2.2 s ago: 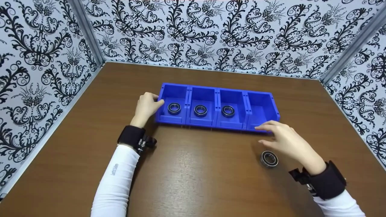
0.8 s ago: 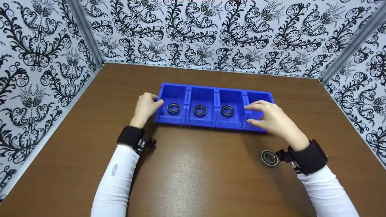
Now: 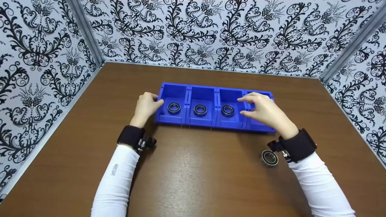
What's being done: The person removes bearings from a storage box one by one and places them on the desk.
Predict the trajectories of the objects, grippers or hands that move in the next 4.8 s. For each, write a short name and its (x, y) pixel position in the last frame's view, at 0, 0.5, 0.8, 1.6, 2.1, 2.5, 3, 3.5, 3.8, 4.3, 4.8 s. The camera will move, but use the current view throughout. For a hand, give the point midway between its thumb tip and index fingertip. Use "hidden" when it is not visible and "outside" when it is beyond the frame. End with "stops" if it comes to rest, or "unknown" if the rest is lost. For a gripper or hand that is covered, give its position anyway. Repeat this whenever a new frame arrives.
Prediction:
right hand: (241, 108) (236, 105) (233, 105) (227, 106) (226, 107) (226, 108) (225, 110) stops

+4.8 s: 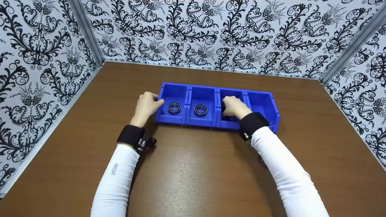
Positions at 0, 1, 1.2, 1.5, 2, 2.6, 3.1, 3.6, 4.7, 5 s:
black and silver ball bearing: (226, 108) (226, 108) (227, 108) (227, 107) (227, 106) (228, 105) (229, 103) (230, 101) stops
right hand: (225, 113) (226, 113) (227, 112) (225, 111) (227, 109) (226, 108) (226, 107) (227, 105) stops

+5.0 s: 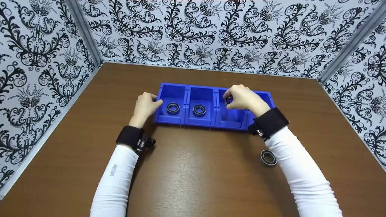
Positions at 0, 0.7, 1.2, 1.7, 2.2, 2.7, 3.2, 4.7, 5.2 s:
black and silver ball bearing: (230, 100) (232, 102) (232, 106) (232, 110) (233, 115) (233, 120) (233, 126) (232, 142) (231, 147)
right hand: (227, 104) (228, 106) (229, 110) (229, 114) (231, 120) (230, 124) (230, 130) (230, 147) (230, 153)

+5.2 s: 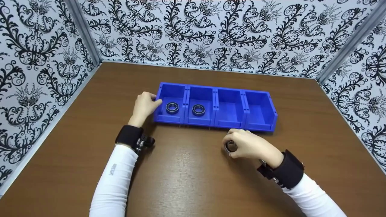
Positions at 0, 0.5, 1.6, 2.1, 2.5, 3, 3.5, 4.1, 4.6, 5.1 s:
right hand: (229, 153) (228, 156) (228, 158) (228, 158) (228, 158) (228, 158) (227, 157) (228, 151) (237, 138) (252, 130)

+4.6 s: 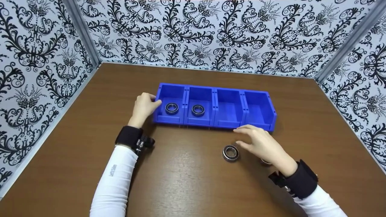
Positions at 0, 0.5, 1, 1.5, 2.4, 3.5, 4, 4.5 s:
right hand: (237, 138) (251, 130) (265, 122) (274, 117) (272, 115) (270, 111) stops

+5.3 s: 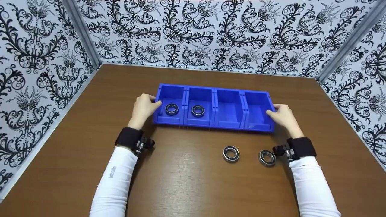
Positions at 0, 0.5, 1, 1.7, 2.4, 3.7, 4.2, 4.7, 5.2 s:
left hand: (161, 105) (162, 105) (162, 101) (159, 102) (162, 102) (185, 102) (192, 102) (200, 102) (204, 102)

